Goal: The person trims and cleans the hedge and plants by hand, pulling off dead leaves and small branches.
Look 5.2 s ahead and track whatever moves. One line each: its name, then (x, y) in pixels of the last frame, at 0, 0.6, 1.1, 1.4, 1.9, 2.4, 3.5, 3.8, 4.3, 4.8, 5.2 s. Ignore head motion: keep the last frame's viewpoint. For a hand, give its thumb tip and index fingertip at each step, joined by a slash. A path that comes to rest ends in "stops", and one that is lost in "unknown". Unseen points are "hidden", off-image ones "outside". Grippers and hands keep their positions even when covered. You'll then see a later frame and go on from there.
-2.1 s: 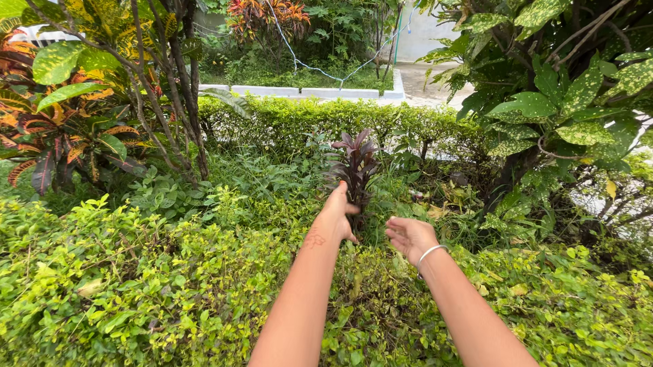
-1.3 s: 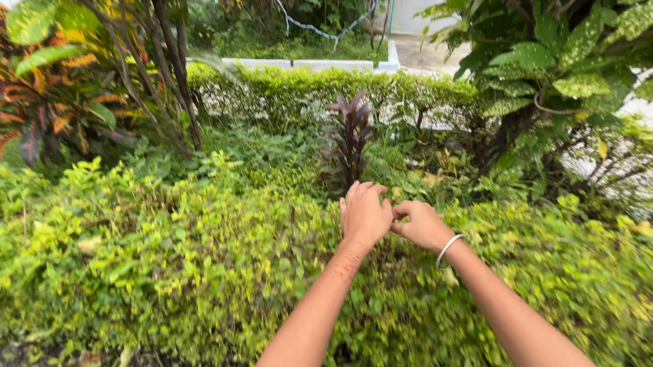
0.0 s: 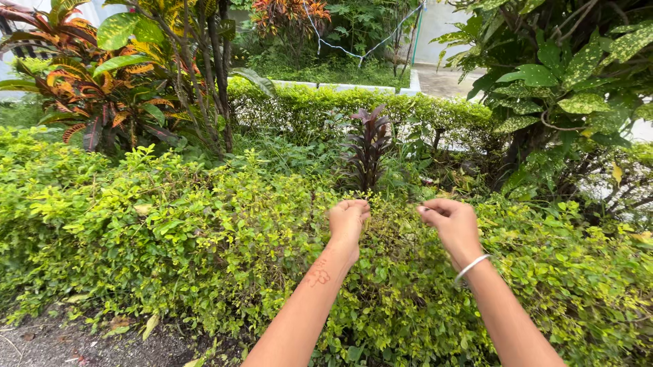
clump of dark dead leaves: hidden (354, 209) (336, 216) (342, 212) (352, 213) (368, 254) (359, 255) (359, 254) (354, 228) hidden hidden
left hand: (361, 204)/(367, 202) (330, 185)/(345, 191) (303, 200)/(324, 203) (302, 191)/(318, 202) (313, 186)/(328, 197) (370, 224)/(372, 237) (365, 232)/(362, 241) (362, 229)/(360, 239) (351, 202)/(356, 210) (350, 145)/(355, 162) (349, 144)/(339, 170)
right hand: (421, 210)/(419, 207) (403, 214)/(398, 212) (403, 228)/(396, 213) (401, 255)/(397, 248) (409, 288)/(416, 286) (403, 246)/(403, 240) (398, 285)/(398, 272) (399, 268)/(396, 270) (420, 240)/(411, 245) (400, 164)/(401, 169) (388, 176)/(393, 183)

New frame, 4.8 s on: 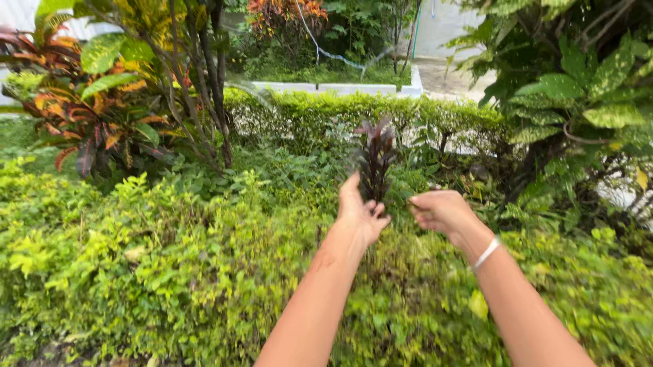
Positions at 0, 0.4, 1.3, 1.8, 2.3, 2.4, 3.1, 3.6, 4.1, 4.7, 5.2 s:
broad yellow-green leaf: (477, 304) (477, 304) (477, 304) (477, 304) (477, 304) (477, 304) (477, 304) (484, 322) (467, 195) hidden hidden
left hand: (356, 173)/(362, 189) (355, 170)/(344, 196) (339, 276)/(352, 243) (337, 276)/(351, 244) (337, 279)/(348, 247) (337, 280)/(349, 247) (336, 279)/(347, 245) (375, 247)/(375, 227) (409, 277)/(401, 254) (343, 282)/(347, 269) (332, 296)/(337, 277)
right hand: (414, 194)/(414, 197) (399, 204)/(404, 210) (383, 262)/(389, 255) (417, 198)/(419, 198) (376, 283)/(375, 267) (379, 279)/(380, 271) (443, 238)/(438, 239) (480, 320)/(482, 310) (473, 204)/(475, 195) (371, 297)/(367, 292) (384, 342)/(367, 313)

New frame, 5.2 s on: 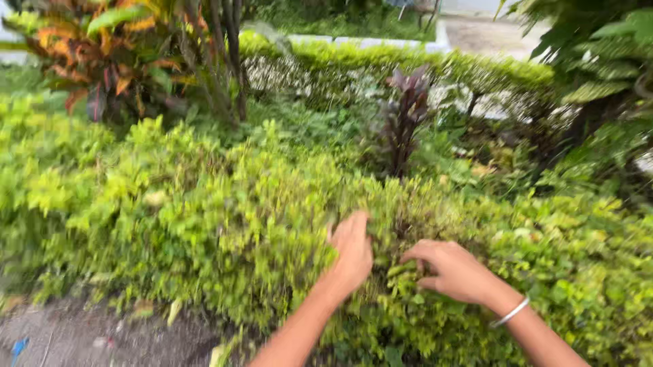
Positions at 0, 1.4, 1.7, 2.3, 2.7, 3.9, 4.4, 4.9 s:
left hand: (363, 240)/(369, 221) (436, 212)/(426, 213) (502, 208)/(477, 193) outside/(612, 182) (619, 231)/(554, 201) (329, 229)/(305, 189) (209, 257)/(186, 230) (172, 264)/(157, 246)
right hand: (419, 288)/(402, 259) (485, 217)/(489, 214) (497, 213)/(525, 169) outside/(594, 178) outside/(610, 188) (383, 236)/(392, 237) (333, 268)/(332, 239) (269, 264)/(271, 243)

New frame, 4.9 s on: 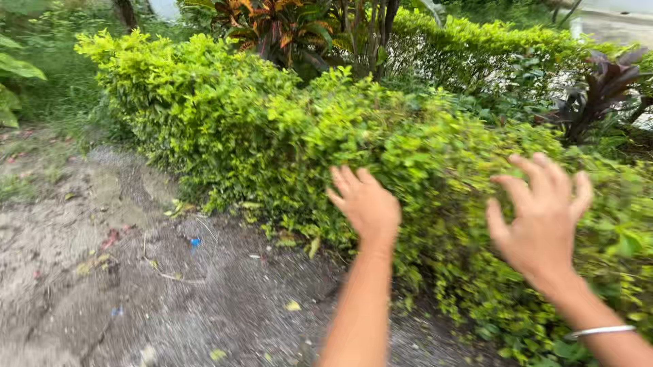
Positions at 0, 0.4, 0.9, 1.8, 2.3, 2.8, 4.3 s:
left hand: (372, 190)/(360, 173) (362, 191)/(352, 181) (343, 219)/(341, 213) (338, 230)/(334, 224) (306, 226)/(303, 222) (345, 238)/(345, 243) (314, 266)/(327, 269)
right hand: (493, 205)/(499, 185) (406, 197)/(403, 184) (392, 225)/(393, 203) (389, 215)/(402, 220) (332, 263)/(345, 270) (310, 281)/(319, 289) (366, 237)/(372, 233)

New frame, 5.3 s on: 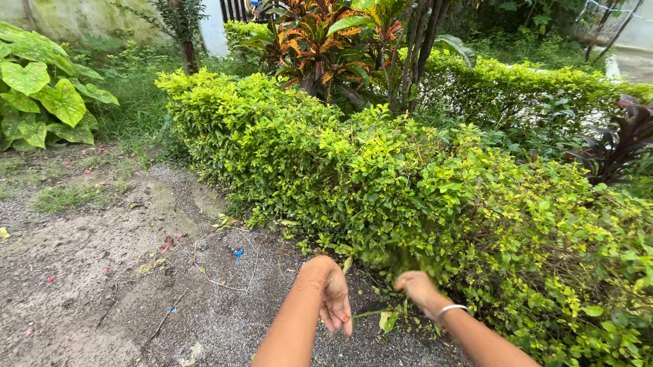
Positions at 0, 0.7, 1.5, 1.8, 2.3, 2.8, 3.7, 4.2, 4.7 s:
left hand: (340, 322)/(347, 332) (365, 197)/(343, 185) (383, 215)/(376, 202) (373, 225)/(368, 216) (337, 243)/(338, 239) (346, 279)/(341, 274) (322, 276)/(321, 268) (327, 236)/(326, 233) (333, 228)/(334, 223)
right hand: (394, 282)/(394, 290) (393, 213)/(392, 229) (516, 114)/(545, 103) (424, 192)/(427, 189) (397, 281)/(394, 272) (400, 300)/(394, 299) (359, 287)/(351, 277) (383, 279)/(380, 273) (391, 242)/(386, 223)

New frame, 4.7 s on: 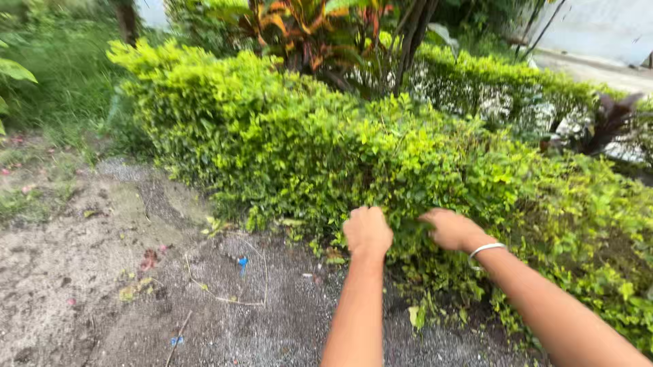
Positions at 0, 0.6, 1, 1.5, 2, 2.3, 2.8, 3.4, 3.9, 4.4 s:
long thin weed stem: hidden hidden hidden hidden hidden hidden hidden (410, 298) (401, 287) (347, 202)
left hand: (377, 225)/(374, 220) (317, 217)/(316, 213) (351, 205)/(348, 205) (408, 216)/(393, 212) (387, 222)/(385, 226) (374, 252)/(365, 250) (383, 309)/(384, 315) (402, 294)/(399, 292) (404, 290)/(405, 291) (349, 205)/(344, 211)
right hand: (429, 232)/(418, 214) (402, 220)/(393, 202) (408, 211)/(403, 199) (424, 229)/(422, 219) (401, 246)/(395, 238) (398, 238)/(390, 245) (392, 266)/(390, 268) (424, 292)/(419, 301) (411, 314)/(408, 321) (393, 235)/(388, 240)

